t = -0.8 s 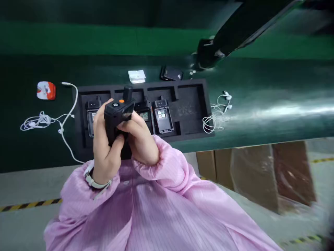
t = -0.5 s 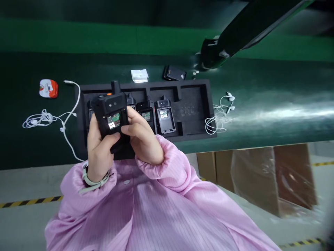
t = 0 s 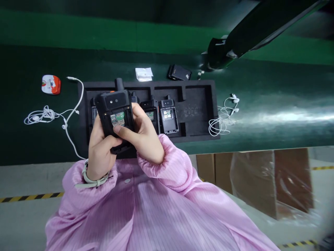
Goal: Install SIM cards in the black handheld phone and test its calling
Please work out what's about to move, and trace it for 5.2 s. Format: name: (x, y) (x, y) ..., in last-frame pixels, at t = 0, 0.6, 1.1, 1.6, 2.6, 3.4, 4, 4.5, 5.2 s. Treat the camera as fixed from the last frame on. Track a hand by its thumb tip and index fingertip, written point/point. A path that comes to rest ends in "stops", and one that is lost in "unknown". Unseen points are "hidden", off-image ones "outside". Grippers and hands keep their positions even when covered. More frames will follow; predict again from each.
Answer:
black handheld phone: (116, 120) (117, 123) (141, 120) (113, 120) (125, 117) (144, 86) (138, 89) (138, 87) (141, 89)
small black memory card: (199, 77) (199, 77) (199, 77) (199, 77) (199, 77) (203, 66) (153, 82) (156, 79) (144, 94)
left hand: (121, 140)/(116, 110) (122, 139)/(116, 115) (132, 136)/(136, 108) (119, 136)/(111, 113) (128, 124)/(130, 109) (146, 90)/(150, 71) (142, 98)/(142, 83) (140, 96)/(142, 79) (142, 103)/(146, 81)
right hand: (113, 128)/(118, 110) (113, 127)/(120, 111) (136, 111)/(104, 112) (116, 124)/(115, 108) (209, 81)/(203, 80) (205, 68)/(203, 67) (153, 80)/(151, 75) (155, 77)/(159, 79) (148, 92)/(145, 96)

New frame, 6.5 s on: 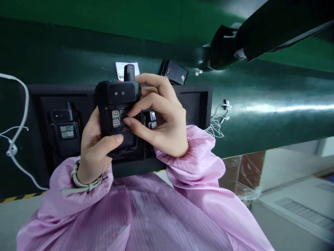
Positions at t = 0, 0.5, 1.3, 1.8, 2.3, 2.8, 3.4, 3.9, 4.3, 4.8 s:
black handheld phone: (120, 116) (121, 118) (123, 119) (120, 122) (116, 124) (109, 125) (110, 126) (113, 125) (112, 127) (114, 128)
small black memory card: (125, 116) (128, 119) (126, 121) (123, 122) (119, 124) (113, 130) (115, 132) hidden hidden hidden
left hand: (121, 135)/(124, 109) (123, 138)/(125, 110) (124, 140)/(125, 105) (122, 142)/(121, 108) (118, 142)/(120, 117) (110, 146)/(110, 108) (114, 149)/(111, 112) (113, 150)/(111, 112) (109, 142)/(114, 118) (111, 150)/(114, 116)
right hand: (126, 118)/(129, 121) (129, 121)/(135, 123) (131, 121)/(129, 122) (130, 118)/(125, 127) (128, 121)/(123, 130) (137, 132)/(122, 131) (120, 137)/(137, 103) (112, 131)/(136, 87) (123, 128)/(127, 94) (110, 136)/(129, 99)

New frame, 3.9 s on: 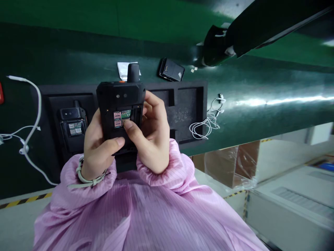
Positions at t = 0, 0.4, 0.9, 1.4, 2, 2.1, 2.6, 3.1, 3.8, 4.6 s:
left hand: (123, 140)/(120, 106) (119, 134)/(123, 111) (122, 140)/(124, 109) (120, 140)/(123, 107) (118, 139)/(126, 111) (117, 140)/(125, 109) (122, 136)/(124, 114) (127, 135)/(123, 105) (123, 125)/(127, 99) (123, 125)/(128, 100)
right hand: (119, 124)/(141, 83) (130, 121)/(133, 90) (120, 128)/(136, 94) (123, 133)/(127, 99) (125, 136)/(123, 101) (125, 137)/(123, 99) (119, 124)/(120, 103) (123, 117)/(123, 104) (210, 68)/(203, 64) (204, 57)/(199, 59)

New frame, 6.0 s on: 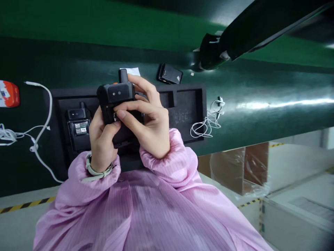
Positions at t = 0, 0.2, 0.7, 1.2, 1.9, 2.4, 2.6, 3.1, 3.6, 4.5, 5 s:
black handheld phone: (118, 114) (117, 114) (115, 114) (125, 120) (136, 141) (134, 149) (134, 150) (134, 150) (134, 151) (132, 154) (133, 154)
left hand: (120, 116)/(119, 106) (121, 114)/(120, 104) (118, 119)/(117, 104) (123, 123)/(128, 110) (133, 144)/(139, 122) (133, 153)/(138, 134) (132, 153)/(137, 135) (128, 154)/(135, 130) (129, 155)/(136, 130) (120, 154)/(139, 142) (121, 154)/(137, 136)
right hand: (119, 112)/(114, 112) (120, 110)/(112, 110) (122, 119)/(117, 111) (136, 123)/(131, 114) (134, 136)/(140, 109) (133, 141)/(135, 125) (136, 142)/(134, 126) (133, 145)/(134, 126) (136, 145)/(133, 126) (133, 158)/(126, 123) (133, 149)/(127, 120)

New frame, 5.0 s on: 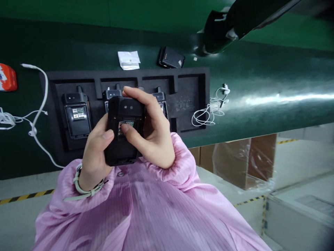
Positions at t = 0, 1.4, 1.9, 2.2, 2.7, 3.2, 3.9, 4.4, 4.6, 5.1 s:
black handheld phone: (125, 130) (114, 128) (113, 127) (114, 129) (114, 131) (118, 133) (117, 132) (116, 133) stops
left hand: (113, 129)/(130, 112) (97, 128)/(116, 119) (97, 130)/(113, 116) unknown
right hand: (126, 128)/(118, 93) (105, 139)/(118, 137) (114, 127)/(113, 128) (97, 132)/(107, 133) (122, 131)/(134, 80) (111, 126)/(120, 69) (116, 128)/(120, 76) (118, 134)/(120, 78) (114, 130)/(121, 73) (111, 128)/(122, 68)

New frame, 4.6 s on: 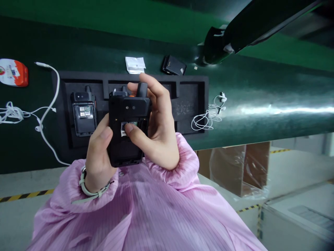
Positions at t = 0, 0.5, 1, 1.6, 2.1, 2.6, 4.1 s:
black handheld phone: (128, 130) (129, 129) (127, 129) (126, 130) (124, 128) hidden (112, 123)
small white SIM card: (196, 68) (196, 68) (196, 68) (196, 68) (196, 68) (196, 68) (128, 116)
right hand: (123, 126)/(136, 74) (121, 125)/(137, 70) (121, 125)/(137, 67) (120, 124)/(136, 67) (118, 124)/(129, 73) (204, 65)/(200, 64) (127, 117)/(123, 110)

